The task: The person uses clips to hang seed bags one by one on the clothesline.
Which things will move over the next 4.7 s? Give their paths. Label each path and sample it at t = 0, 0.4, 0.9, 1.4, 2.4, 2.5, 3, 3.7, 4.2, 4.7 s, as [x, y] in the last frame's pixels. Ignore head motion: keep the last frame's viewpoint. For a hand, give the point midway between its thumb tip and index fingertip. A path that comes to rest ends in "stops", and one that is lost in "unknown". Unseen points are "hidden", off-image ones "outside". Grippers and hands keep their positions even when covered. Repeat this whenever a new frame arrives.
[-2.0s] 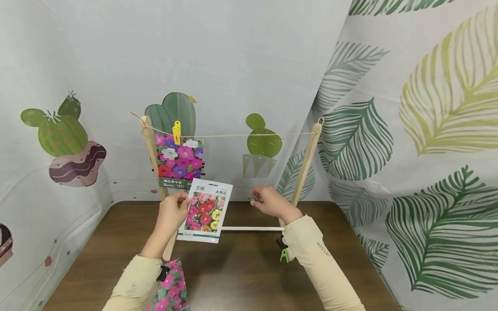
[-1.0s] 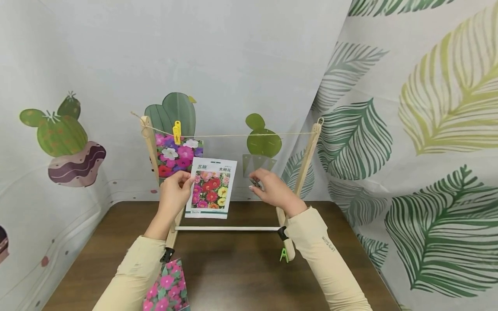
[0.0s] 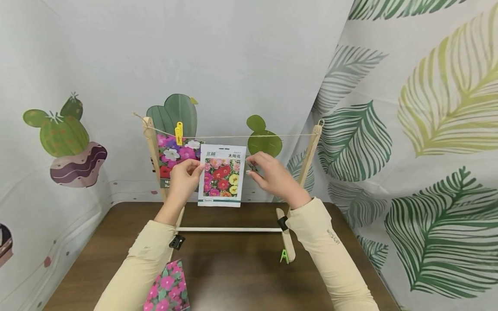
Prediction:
white seed packet with multicolored flowers: [222, 175] [224, 173] [224, 171] [225, 170] [226, 170] [225, 170] [225, 168] stops
silver metal clip: [251, 167] [251, 160] [246, 146] [241, 137] [231, 131] [231, 131] [230, 133] stops
right hand: [248, 168] [247, 160] [245, 148] [240, 137] [234, 128] [233, 128] [232, 131] stops

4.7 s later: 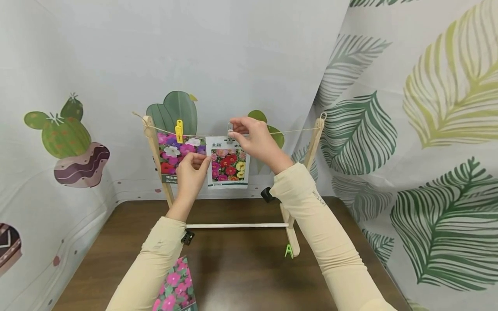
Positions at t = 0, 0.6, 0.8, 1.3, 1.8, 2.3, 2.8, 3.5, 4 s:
left hand: [208, 158] [205, 163] [206, 166] [205, 170] [201, 171] [198, 174] [191, 179] [174, 197] [174, 212]
right hand: [229, 129] [229, 129] [229, 129] [230, 131] [236, 132] [247, 135] [258, 148] [270, 170] [276, 188]

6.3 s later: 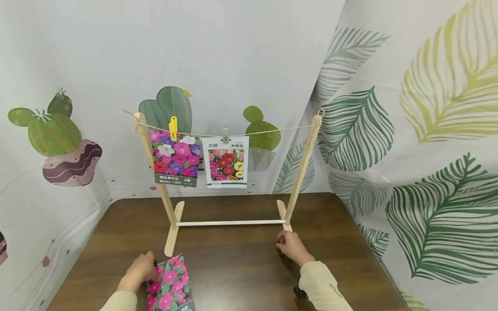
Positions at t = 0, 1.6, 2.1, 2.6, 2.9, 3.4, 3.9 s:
green seed packet with pink flowers: [170, 285] [174, 284] [175, 284] [181, 281] [187, 273] [190, 266] [196, 261]

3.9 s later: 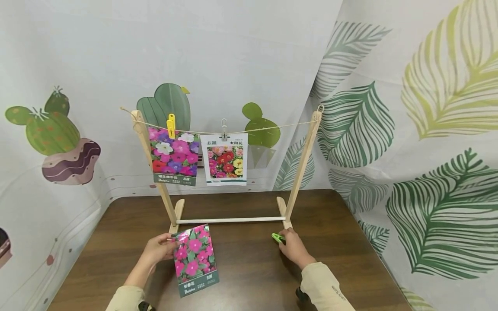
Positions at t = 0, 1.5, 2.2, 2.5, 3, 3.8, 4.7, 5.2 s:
green seed packet with pink flowers: [195, 259] [204, 247] [210, 240] [212, 237] [216, 231] [222, 224] [229, 209] [233, 204]
green plastic clip: [278, 238] [278, 226] [275, 221] [276, 218] [276, 214] [275, 209] [277, 200] [278, 194]
left hand: [179, 244] [193, 227] [197, 220] [200, 216] [203, 211] [209, 202] [215, 188] [218, 182]
right hand: [281, 241] [281, 228] [280, 222] [280, 219] [280, 215] [278, 209] [277, 199] [278, 194]

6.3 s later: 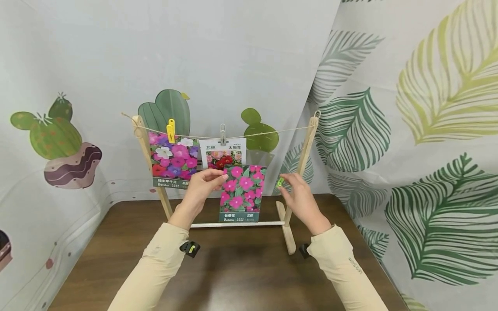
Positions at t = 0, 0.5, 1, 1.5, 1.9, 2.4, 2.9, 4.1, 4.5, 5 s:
green seed packet with pink flowers: [243, 194] [246, 187] [253, 183] [260, 180] [261, 175] [264, 171] [267, 168] stops
green plastic clip: [280, 182] [284, 175] [287, 167] [288, 159] [290, 152] [286, 143] [283, 135] [278, 129] [276, 131] [274, 132]
left hand: [227, 175] [230, 170] [237, 165] [242, 162] [242, 158] [245, 155] [248, 151] [249, 147] stops
right hand: [280, 183] [283, 175] [287, 167] [289, 160] [292, 153] [289, 143] [287, 134] [280, 126] stops

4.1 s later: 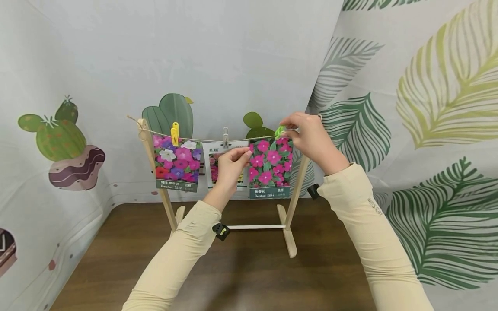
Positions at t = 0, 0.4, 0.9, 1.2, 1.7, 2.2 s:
right hand: [282, 129] [281, 130] [280, 130] [279, 132] [278, 133] [274, 136]

